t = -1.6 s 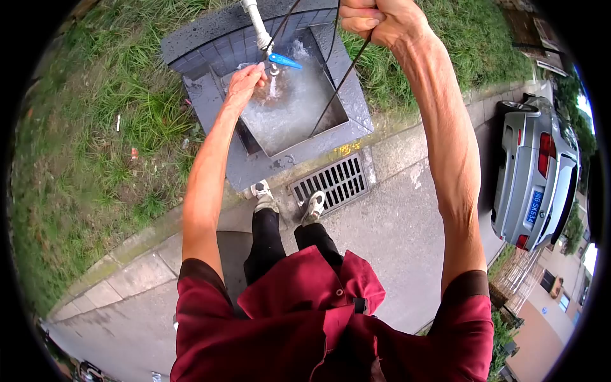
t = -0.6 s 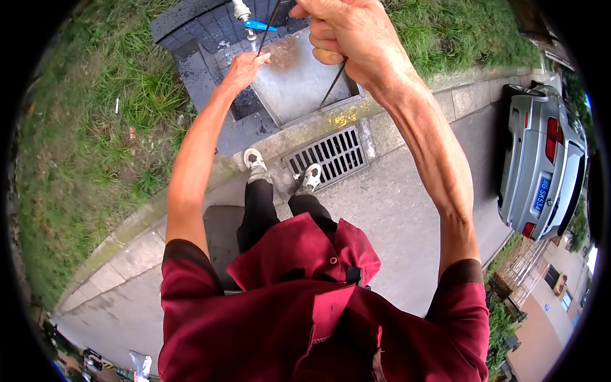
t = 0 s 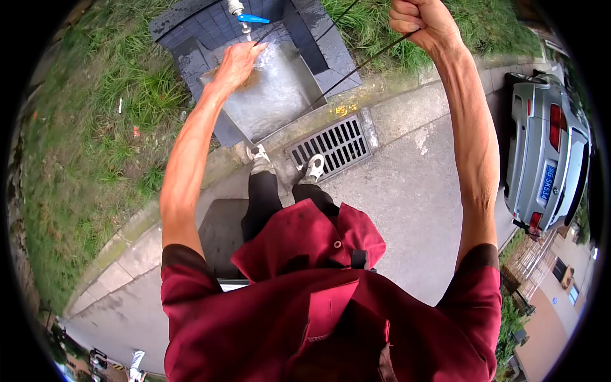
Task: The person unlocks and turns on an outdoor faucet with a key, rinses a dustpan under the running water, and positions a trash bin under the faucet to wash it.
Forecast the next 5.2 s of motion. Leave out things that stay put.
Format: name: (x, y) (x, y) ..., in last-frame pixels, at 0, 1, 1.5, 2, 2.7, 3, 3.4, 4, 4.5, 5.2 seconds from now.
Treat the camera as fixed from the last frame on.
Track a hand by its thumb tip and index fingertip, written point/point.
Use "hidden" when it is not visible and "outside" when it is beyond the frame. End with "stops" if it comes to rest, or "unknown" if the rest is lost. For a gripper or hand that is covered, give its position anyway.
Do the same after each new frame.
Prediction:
metal dustpan with long wire handle: (269, 91) (179, 100) (202, 104) (231, 73) (244, 54) (242, 54) (234, 62) (371, 96) (437, 162) (426, 195)
left hand: (265, 44)/(250, 56) (289, 87)/(271, 79) (310, 127)/(310, 121) (321, 118)/(322, 114) (319, 107)/(321, 107) (316, 109)/(316, 108) (328, 114)/(327, 108) (458, 179)/(453, 171) (469, 200)/(463, 196) (432, 189)/(432, 184)
right hand: outside (378, 119)/(369, 129) (360, 172)/(353, 183) (343, 182)/(335, 189) (322, 178)/(320, 185) (317, 175)/(314, 183) (339, 174)/(336, 185) (458, 252)/(449, 259) (476, 288)/(471, 277) (500, 211)/(498, 209)

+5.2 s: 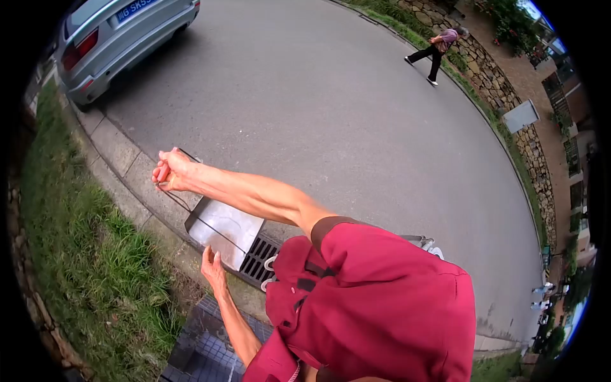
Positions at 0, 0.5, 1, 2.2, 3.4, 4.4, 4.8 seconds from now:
metal dustpan with long wire handle: (225, 229) (180, 200) (154, 217) (164, 228) stops
gray trash bin with hinged lid: (395, 366) (395, 366) (395, 366) (406, 292) (418, 299) (405, 314) (382, 331)
left hand: (216, 253)/(211, 247) (295, 372)/(293, 370) (345, 272)/(344, 269) (397, 275)/(391, 277) (428, 248)/(423, 248) (440, 268)/(437, 266) (430, 298)/(427, 294)
right hand: (159, 153)/(160, 163) (142, 186)/(149, 179) (142, 194)/(144, 186) (213, 199)/(209, 206) (293, 292)/(294, 292) (373, 323)/(371, 320) (355, 326)/(353, 324)

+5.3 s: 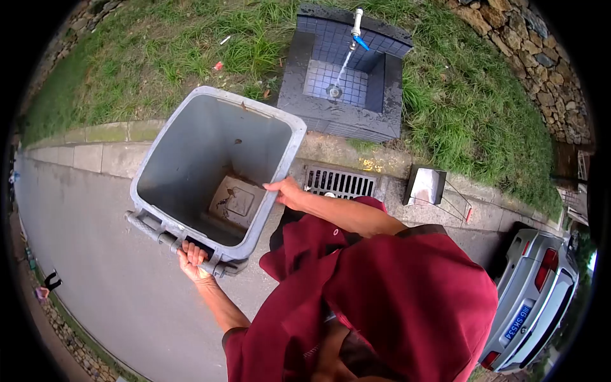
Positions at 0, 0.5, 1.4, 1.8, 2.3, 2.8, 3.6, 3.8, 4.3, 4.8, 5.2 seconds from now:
gray trash bin with hinged lid: (220, 172) (260, 113) (362, 67) (358, 62) (375, 39) (383, 9) (394, 11) (397, 13) (440, 24) (418, 33) (382, 46)
left hand: (176, 248)/(184, 253) (205, 122)/(206, 130) (399, 13)/(396, 16) outside outside outside outside/(390, 1) outside/(403, 3) outside (437, 31)/(426, 21) (331, 148)/(321, 154)
right hand: (265, 185)/(269, 183) (312, 130)/(314, 128) (391, 77)/(386, 78) (390, 55)/(386, 56) (394, 41)/(394, 44) (358, 44)/(360, 48) (422, 31)/(411, 33) (423, 32)/(418, 38) (451, 23)/(446, 29) (448, 20)/(443, 27) (455, 26)/(453, 33)

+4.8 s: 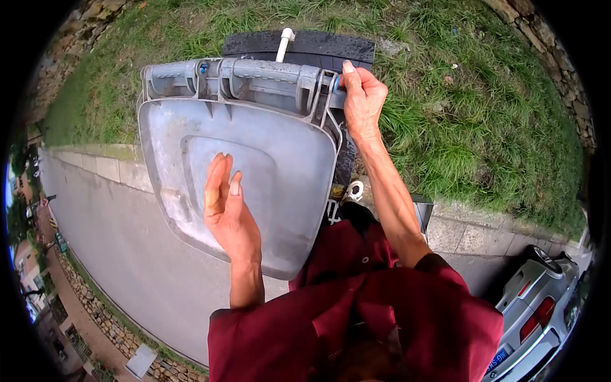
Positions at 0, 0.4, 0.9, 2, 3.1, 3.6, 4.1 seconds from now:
gray trash bin with hinged lid: (241, 162) (244, 151) (253, 145) (260, 143) (233, 169) (228, 179) (225, 238)
left hand: (236, 181)/(226, 161) (217, 252)/(224, 244) (218, 247)/(228, 240) (216, 240)/(226, 235) (216, 243)/(227, 241) (219, 242)/(228, 245) (210, 254)/(217, 251)
right hand: (346, 66)/(339, 83) (356, 81)/(349, 102) (360, 113)/(354, 133) (374, 105)/(370, 124) (328, 108)/(326, 90) (302, 108)/(303, 89) (269, 251)/(275, 245)

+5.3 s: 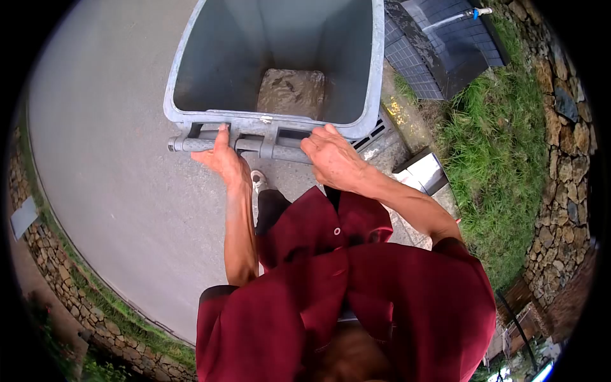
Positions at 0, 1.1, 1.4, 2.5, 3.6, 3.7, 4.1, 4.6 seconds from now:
gray trash bin with hinged lid: (279, 67) (222, 108) (226, 110) (221, 136) (221, 137) (208, 124) (175, 83) (142, 53)
left hand: (226, 126)/(202, 126) (192, 146)/(201, 150) (192, 167)/(198, 169) (221, 214)/(220, 212) (213, 216)/(212, 208) (195, 195)/(197, 192) (144, 125)/(149, 126) (133, 166)/(135, 161)
right hand: (320, 161)/(314, 154) (269, 160)/(266, 153) (254, 183)/(253, 181) (272, 219)/(271, 218) (262, 225)/(259, 224) (251, 208)/(247, 205) (184, 166)/(191, 156) (122, 99)/(135, 91)

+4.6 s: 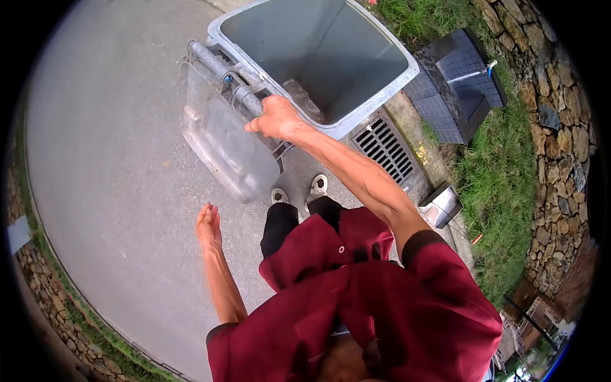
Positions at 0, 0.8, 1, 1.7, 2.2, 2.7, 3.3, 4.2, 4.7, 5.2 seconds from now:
gray trash bin with hinged lid: (291, 81) (410, 90) (417, 117) (396, 135) (366, 131) (378, 135) (376, 131) (382, 129) stops
left hand: (208, 211)/(208, 203) (260, 133)/(263, 132) (284, 145)/(286, 143) (330, 143)/(329, 143) (280, 100)/(276, 99) (293, 86)/(289, 92) (290, 62)/(285, 67) (307, 49)/(300, 54) (310, 55)/(302, 60) (302, 69)/(293, 75)
right hand: (250, 129)/(268, 124) (396, 93)/(400, 103) (416, 141)/(417, 147) (417, 172)/(414, 178) (420, 173)/(422, 174) (422, 175)/(425, 177) (424, 177)/(426, 179) (425, 179)/(425, 180) (428, 182)/(427, 182) (426, 173)/(424, 175)

